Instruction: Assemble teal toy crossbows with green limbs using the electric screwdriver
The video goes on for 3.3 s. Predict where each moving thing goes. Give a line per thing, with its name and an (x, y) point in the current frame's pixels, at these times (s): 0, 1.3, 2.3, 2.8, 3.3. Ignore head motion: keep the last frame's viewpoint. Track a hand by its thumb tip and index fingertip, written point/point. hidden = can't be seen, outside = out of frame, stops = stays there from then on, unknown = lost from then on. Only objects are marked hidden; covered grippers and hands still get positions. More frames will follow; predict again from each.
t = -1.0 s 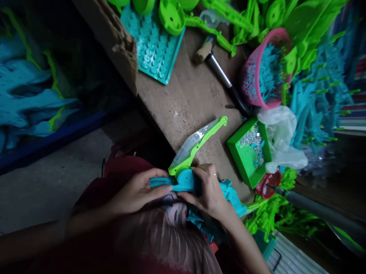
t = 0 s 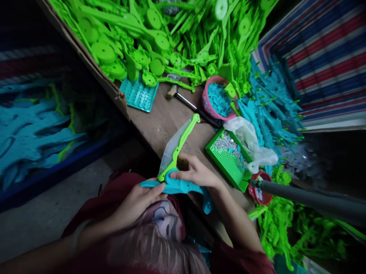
teal toy crossbow with green limbs: (201, 193) (220, 190) hidden (207, 184) (217, 188)
gray electric screwdriver: (312, 199) (312, 199) (312, 199) (312, 199) (287, 161)
left hand: (165, 182)/(169, 183) (170, 171)/(167, 174) unknown

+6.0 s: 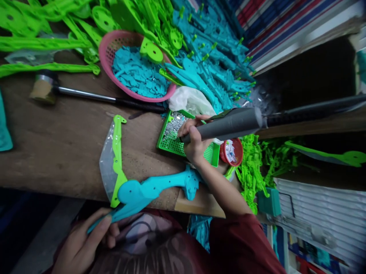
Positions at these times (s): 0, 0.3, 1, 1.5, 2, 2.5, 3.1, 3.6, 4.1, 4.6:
teal toy crossbow with green limbs: (189, 183) (172, 185) (187, 185) (189, 184) (137, 196) (153, 190) (188, 184) (165, 184) (184, 191) (188, 192)
gray electric screwdriver: (226, 126) (271, 205) (232, 148) (215, 124) hidden hidden (214, 124) hidden hidden hidden
left hand: (113, 212)/(113, 230) (112, 214)/(114, 231) (113, 213)/(114, 231) (115, 211)/(116, 231) (114, 212)/(117, 232) (113, 212)/(115, 234) (115, 210)/(117, 232) (115, 211)/(119, 230) (110, 217)/(113, 237) (138, 226)/(131, 207)
right hand: (189, 126)/(194, 112) (203, 188)/(217, 157) unknown

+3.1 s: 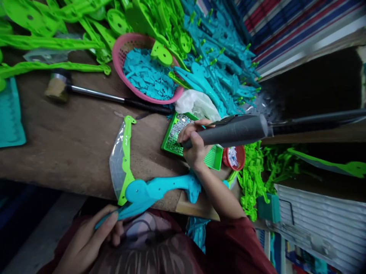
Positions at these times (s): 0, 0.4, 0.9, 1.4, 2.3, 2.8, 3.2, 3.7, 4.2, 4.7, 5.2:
teal toy crossbow with green limbs: (192, 186) (169, 185) (188, 193) (192, 195) (182, 187) (159, 182) (161, 193) (156, 193) (155, 190) (164, 194) (176, 192)
hammer with black grip: (112, 98) (112, 98) (112, 98) (112, 98) (112, 98) (112, 98) (107, 99) (136, 149) (134, 184) (194, 198) (242, 202)
left hand: (121, 208)/(120, 230) (120, 209)/(122, 228) (115, 215)/(117, 235) (143, 225)/(137, 206) (192, 188)/(190, 173) (189, 186)/(183, 172) (181, 216)/(190, 197) (181, 217)/(185, 200) (180, 218)/(186, 201) (174, 217)/(187, 198) (205, 211)/(213, 202)
right hand: (190, 132)/(197, 124) (203, 195)/(213, 166) unknown

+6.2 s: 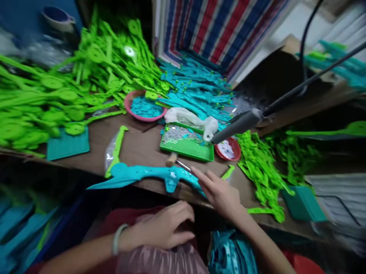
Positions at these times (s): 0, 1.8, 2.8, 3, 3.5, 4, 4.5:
teal toy crossbow with green limbs: (171, 177) (167, 172) (166, 171) (165, 172) (168, 170) stops
hammer with black grip: (192, 172) (144, 132) stops
left hand: (192, 236)/(194, 227) (189, 177)/(187, 168) (185, 177)/(183, 165) stops
right hand: (198, 182)/(189, 168) (220, 148)/(219, 148) (220, 174)/(214, 167) (198, 178)/(194, 176) (200, 172)/(199, 174) (200, 176)/(195, 177) (197, 177)/(193, 179)

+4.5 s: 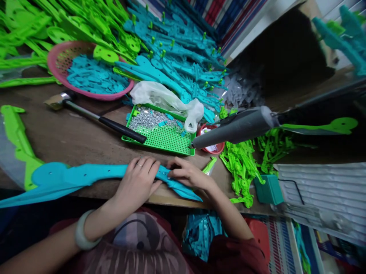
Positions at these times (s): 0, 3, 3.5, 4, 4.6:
teal crossbow half shell with wires: hidden hidden hidden outside (208, 271)

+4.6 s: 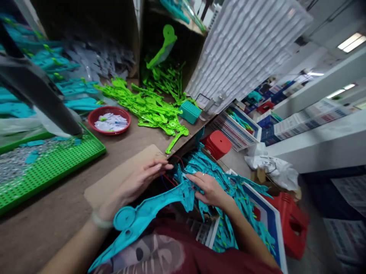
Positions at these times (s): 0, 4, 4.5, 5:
teal crossbow half shell with wires: (180, 195) (120, 180) stops
left hand: (161, 167)/(167, 163) outside outside outside
right hand: (198, 187)/(186, 175) outside outside outside

